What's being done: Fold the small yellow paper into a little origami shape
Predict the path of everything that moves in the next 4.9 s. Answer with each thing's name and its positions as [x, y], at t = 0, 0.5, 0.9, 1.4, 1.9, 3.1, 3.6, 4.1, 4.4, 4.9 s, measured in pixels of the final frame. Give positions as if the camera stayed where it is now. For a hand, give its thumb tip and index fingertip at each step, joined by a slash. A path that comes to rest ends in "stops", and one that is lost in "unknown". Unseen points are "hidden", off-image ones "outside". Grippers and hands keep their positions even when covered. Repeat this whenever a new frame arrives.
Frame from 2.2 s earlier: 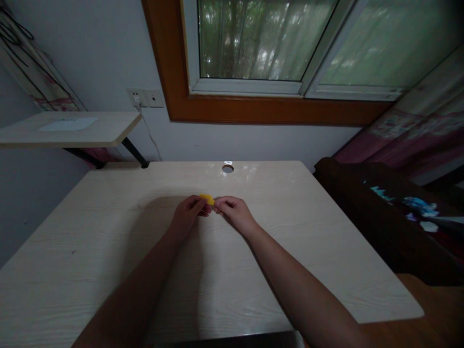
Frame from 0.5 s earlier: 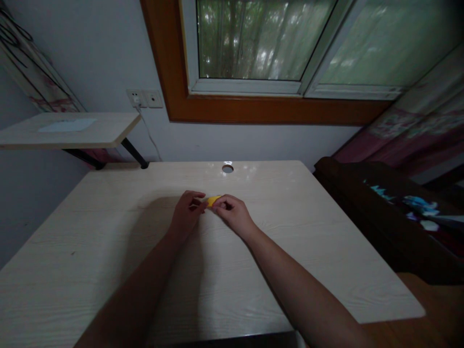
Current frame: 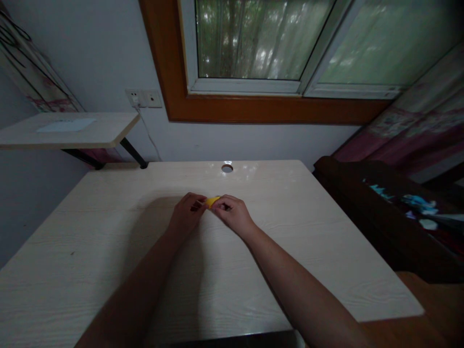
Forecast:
right hand: [213, 208]/[213, 209] [214, 208]/[214, 209] [215, 208]/[214, 210] [214, 208]/[214, 209] [215, 209]/[213, 212] [214, 208]/[214, 209] [214, 208]/[214, 205] [217, 204]/[219, 200] stops

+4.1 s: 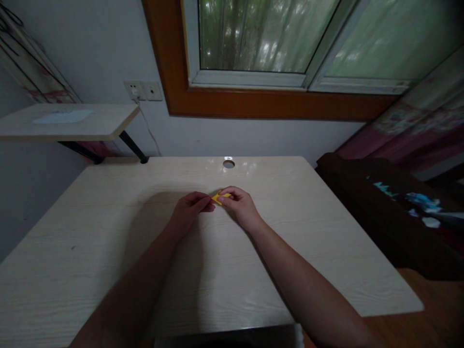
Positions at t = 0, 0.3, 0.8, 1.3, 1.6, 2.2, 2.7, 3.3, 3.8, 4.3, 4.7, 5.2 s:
right hand: [219, 200]/[221, 195] [218, 201]/[220, 197] [217, 201]/[217, 195] [217, 201]/[216, 196] [216, 201]/[215, 196] [216, 201]/[215, 195] [216, 202]/[215, 195] [216, 202]/[214, 196] [214, 206]/[211, 201] stops

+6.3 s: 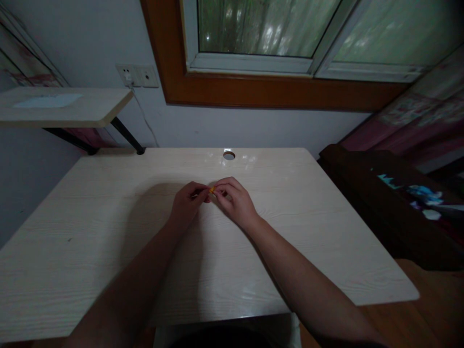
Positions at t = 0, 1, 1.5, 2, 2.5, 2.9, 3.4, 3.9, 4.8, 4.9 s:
left hand: [208, 192]/[209, 191] [210, 192]/[208, 181] [208, 194]/[206, 186] [211, 197]/[208, 186] [211, 199]/[209, 187] [209, 195]/[207, 188] [209, 195]/[209, 191] [204, 191]/[208, 187] [211, 196]/[208, 192] [212, 197]/[208, 191]

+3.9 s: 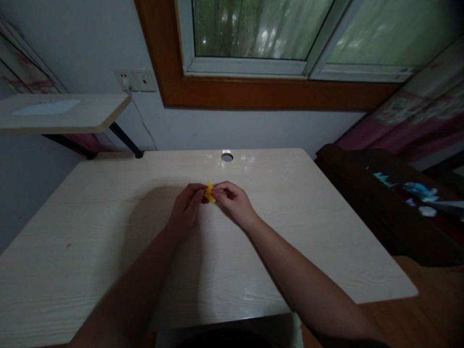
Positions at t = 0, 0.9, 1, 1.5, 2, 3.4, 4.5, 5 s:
left hand: [203, 193]/[206, 189] [210, 198]/[206, 194] [211, 199]/[207, 194] [212, 201]/[207, 189] [212, 203]/[216, 201] [208, 199]/[211, 197] [209, 200]/[207, 197] [208, 198]/[204, 191]

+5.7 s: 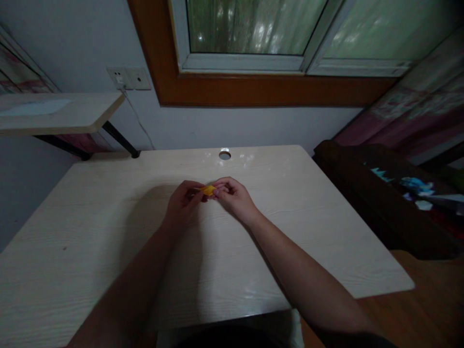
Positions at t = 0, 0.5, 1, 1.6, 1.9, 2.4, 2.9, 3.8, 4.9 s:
right hand: [214, 191]/[215, 186] [213, 195]/[211, 189] [213, 195]/[211, 193] [215, 192]/[213, 192] [216, 193]/[214, 191] [215, 192]/[213, 189] [214, 197]/[210, 195] [213, 200]/[208, 198] [212, 194]/[218, 185]

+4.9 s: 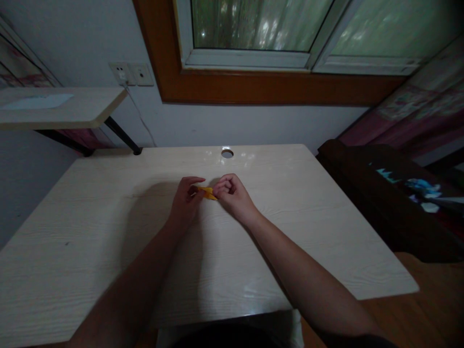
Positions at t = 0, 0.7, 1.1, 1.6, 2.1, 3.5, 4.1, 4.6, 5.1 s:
left hand: [204, 191]/[203, 182] [213, 203]/[211, 191] [210, 196]/[206, 187] [208, 194]/[201, 183] [206, 193]/[206, 188] [209, 195]/[211, 190] stops
right hand: [214, 192]/[220, 183] [218, 188]/[220, 183] [217, 192]/[215, 187] [215, 191]/[211, 189] [210, 195]/[206, 193] [218, 192]/[218, 186] [219, 193]/[216, 191] [219, 191]/[218, 185] [220, 192]/[215, 190]

